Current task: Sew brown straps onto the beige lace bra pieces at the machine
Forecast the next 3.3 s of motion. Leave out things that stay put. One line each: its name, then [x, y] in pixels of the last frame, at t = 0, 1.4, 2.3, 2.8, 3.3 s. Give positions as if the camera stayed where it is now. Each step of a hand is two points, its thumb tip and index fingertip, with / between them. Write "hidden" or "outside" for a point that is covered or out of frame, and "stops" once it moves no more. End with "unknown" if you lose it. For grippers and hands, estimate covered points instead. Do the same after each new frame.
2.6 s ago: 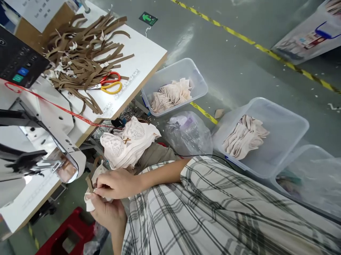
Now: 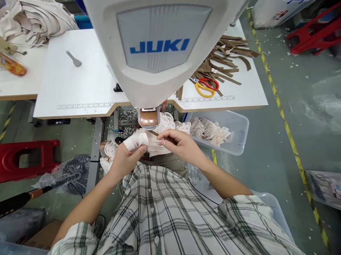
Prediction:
beige lace bra with brown straps: [145, 142] [151, 141] [142, 133] [143, 129] [144, 125]
left hand: [148, 146]/[152, 142] [163, 143]/[159, 147] [148, 149]/[146, 126] [141, 137]/[146, 124] [145, 133]/[152, 119]
right hand: [161, 143]/[158, 140] [163, 145]/[164, 147] [158, 120]/[167, 120] [157, 119]/[161, 122] [157, 114]/[154, 116]

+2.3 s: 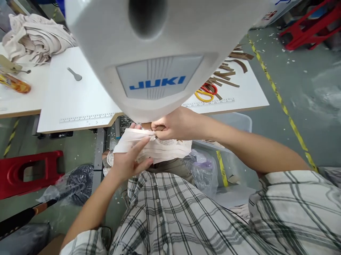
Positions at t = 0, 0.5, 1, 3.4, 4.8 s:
beige lace bra with brown straps: [145, 146] [145, 140] [146, 136] [145, 136] [159, 173]
left hand: [152, 161]/[148, 138] [143, 147]/[148, 135] [148, 144]/[153, 130] [157, 141]/[150, 125] [167, 184]/[167, 165]
right hand: [159, 131]/[169, 132] [159, 131]/[163, 133] [158, 125]/[155, 128] [155, 105]/[149, 95] [165, 178]/[167, 183]

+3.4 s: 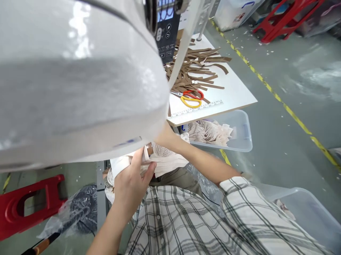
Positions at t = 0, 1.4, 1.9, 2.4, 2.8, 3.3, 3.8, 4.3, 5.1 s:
beige lace bra with brown straps: [136, 160] [156, 200] [111, 218] [110, 205] [143, 197] [143, 188] [142, 185] [155, 171] [149, 186]
red and yellow scissors: [190, 98] [190, 98] [190, 98] [190, 98] [190, 98] [190, 98] [190, 98] [185, 98] [186, 184]
left hand: [149, 163]/[140, 146] [167, 211]/[163, 191] unknown
right hand: [142, 126]/[134, 117] [162, 207]/[166, 210] [156, 167]/[156, 146] [146, 178]/[144, 159] [141, 214]/[127, 193] [140, 192]/[140, 191] [139, 185]/[135, 184] [188, 104]/[184, 98] [183, 195]/[176, 181]

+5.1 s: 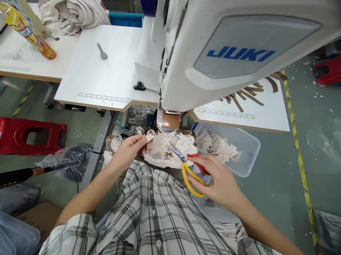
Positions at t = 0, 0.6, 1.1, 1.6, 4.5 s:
beige lace bra with brown straps: [164, 150] [163, 149] [158, 147] [162, 150] [173, 132]
red and yellow scissors: [189, 167] [176, 162] [167, 158] [211, 141] [245, 82]
left hand: [148, 138]/[152, 145] [148, 139]/[147, 148] [148, 139]/[148, 148] [145, 136]/[142, 144] [171, 137]/[171, 115]
right hand: [190, 170]/[188, 157] [176, 165]/[173, 154] [166, 163]/[163, 149] [205, 137]/[206, 129] [181, 96]/[178, 93]

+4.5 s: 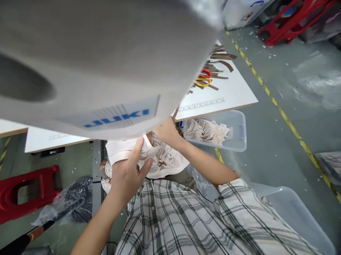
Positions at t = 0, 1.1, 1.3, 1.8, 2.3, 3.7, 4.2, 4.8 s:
beige lace bra with brown straps: [149, 154] [147, 153] [147, 154] [149, 154] [163, 161] [166, 159] [160, 155] [160, 157]
left hand: [150, 159]/[142, 139] [150, 160]/[134, 138] [149, 160]/[133, 139] [165, 175]/[151, 153] [162, 181]/[166, 161] [126, 171]/[122, 161] [161, 176]/[161, 163] [106, 191]/[107, 195]
right hand: [145, 117]/[142, 114] [161, 131]/[157, 133] [161, 131]/[157, 134] [156, 158]/[156, 149] [177, 164]/[175, 168] [329, 177]/[273, 167] [158, 169]/[156, 150] [155, 171]/[154, 159]

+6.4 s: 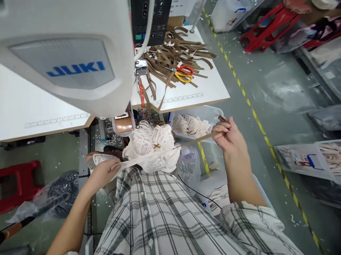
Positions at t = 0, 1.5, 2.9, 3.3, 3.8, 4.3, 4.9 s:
beige lace bra with brown straps: [155, 161] [147, 159] [140, 154] [131, 154] [138, 153] [139, 154] [127, 146]
left hand: [121, 165]/[122, 166] [142, 155]/[142, 156] [134, 153]/[133, 155] [132, 150]/[132, 152] [132, 151]/[135, 149] [134, 149]/[135, 148] [124, 139]/[125, 138]
right hand: [230, 112]/[227, 120] [146, 152]/[148, 155] [139, 157]/[140, 164] [139, 154]/[134, 159] [142, 140]/[143, 146] [141, 148]/[140, 151] [132, 133]/[136, 136]

